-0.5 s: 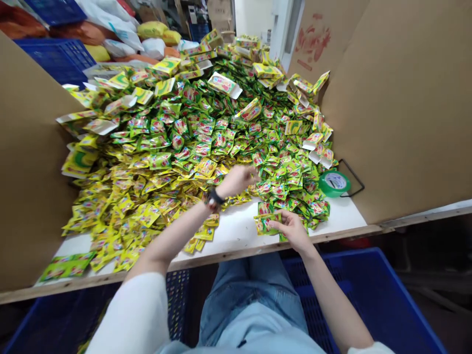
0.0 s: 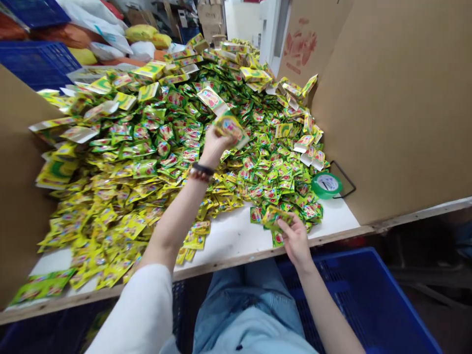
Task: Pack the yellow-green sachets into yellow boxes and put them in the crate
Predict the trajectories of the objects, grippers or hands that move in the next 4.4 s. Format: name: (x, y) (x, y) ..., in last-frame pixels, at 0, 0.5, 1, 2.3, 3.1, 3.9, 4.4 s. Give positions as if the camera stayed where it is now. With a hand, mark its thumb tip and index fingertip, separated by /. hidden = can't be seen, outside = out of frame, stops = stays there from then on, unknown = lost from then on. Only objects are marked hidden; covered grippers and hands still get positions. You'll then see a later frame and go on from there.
yellow printed box: (232, 130) (232, 240) (247, 252) (240, 256) hidden hidden hidden
yellow printed box: (212, 100) (212, 100) (212, 100) (212, 100) (212, 100) (212, 100) (235, 171)
small bunch of yellow-green sachets: (277, 218) (262, 229) (255, 241) hidden hidden hidden hidden
small bunch of yellow-green sachets: hidden hidden hidden hidden (254, 226) (258, 227) (289, 214)
left hand: (238, 138)/(232, 130) (247, 252)/(225, 214) (253, 256)/(250, 236) (248, 257)/(243, 238) (207, 224)/(199, 227) (229, 179)/(231, 179) (231, 179)/(235, 160)
right hand: (279, 220)/(283, 215) (263, 231)/(268, 221) (254, 241)/(249, 236) (237, 261)/(234, 246) (249, 226)/(251, 223) (258, 223)/(260, 219) (283, 215)/(287, 211)

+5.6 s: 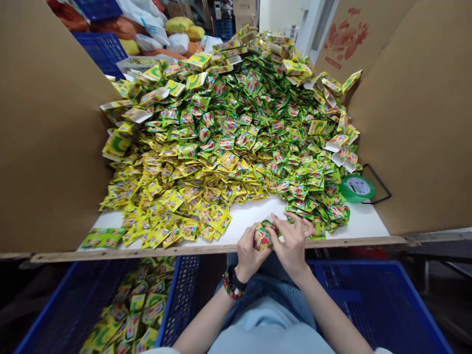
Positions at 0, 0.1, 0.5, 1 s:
right hand: (270, 230)/(264, 218) (272, 229)/(263, 223) (269, 233)/(276, 210) (262, 236)/(259, 224)

